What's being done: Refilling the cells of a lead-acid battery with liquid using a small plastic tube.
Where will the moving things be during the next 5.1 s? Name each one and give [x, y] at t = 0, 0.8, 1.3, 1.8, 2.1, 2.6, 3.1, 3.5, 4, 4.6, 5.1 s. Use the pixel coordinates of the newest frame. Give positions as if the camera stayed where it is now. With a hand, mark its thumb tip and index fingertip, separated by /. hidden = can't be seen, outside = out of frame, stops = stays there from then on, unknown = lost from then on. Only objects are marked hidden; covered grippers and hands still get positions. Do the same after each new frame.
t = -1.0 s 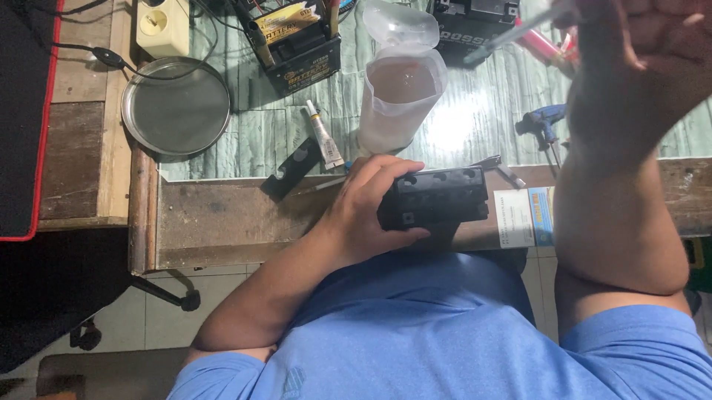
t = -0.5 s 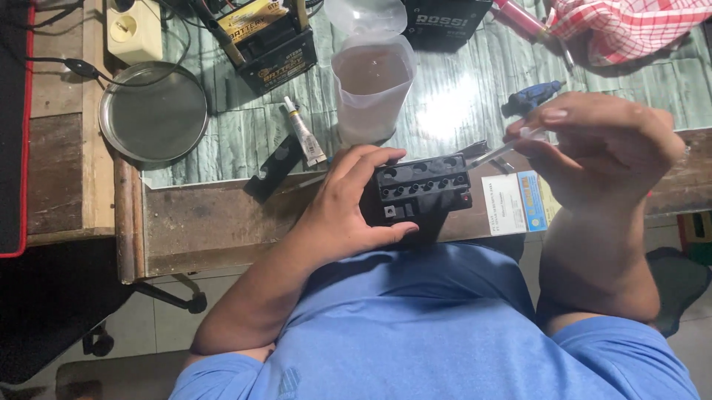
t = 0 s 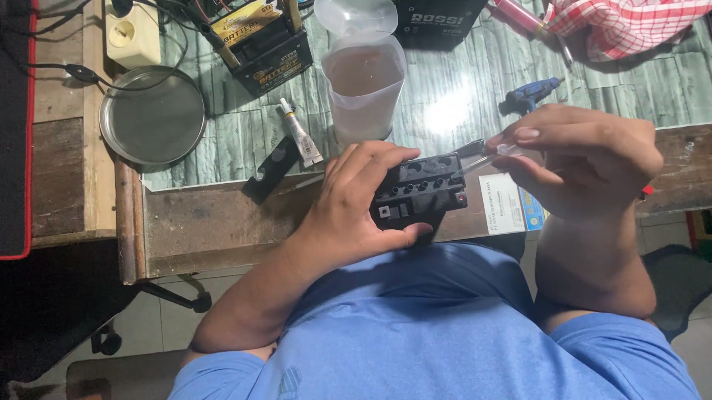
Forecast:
small clear plastic syringe: [485, 160] [460, 170] [457, 173] [457, 172] [465, 167] [474, 162] [474, 162] [469, 166] [464, 169] [448, 177] [451, 175]
left hand: [427, 231]/[415, 154] [443, 185]/[459, 157] [440, 187]/[458, 160] [439, 186]/[456, 142] [440, 183]/[455, 150] [440, 187]/[452, 155] [440, 185]/[453, 151] [445, 189]/[453, 141] [413, 173]/[440, 137] [416, 171]/[442, 148] [412, 168]/[442, 149]
right hand: [491, 153]/[523, 137] [463, 178]/[480, 158] [466, 169]/[487, 161] [463, 174]/[495, 146] [475, 159]/[527, 131] [508, 134]/[562, 109] [510, 140]/[554, 115] [465, 191]/[513, 121] [471, 180]/[526, 129] [456, 173]/[469, 162] [462, 164]/[479, 157]

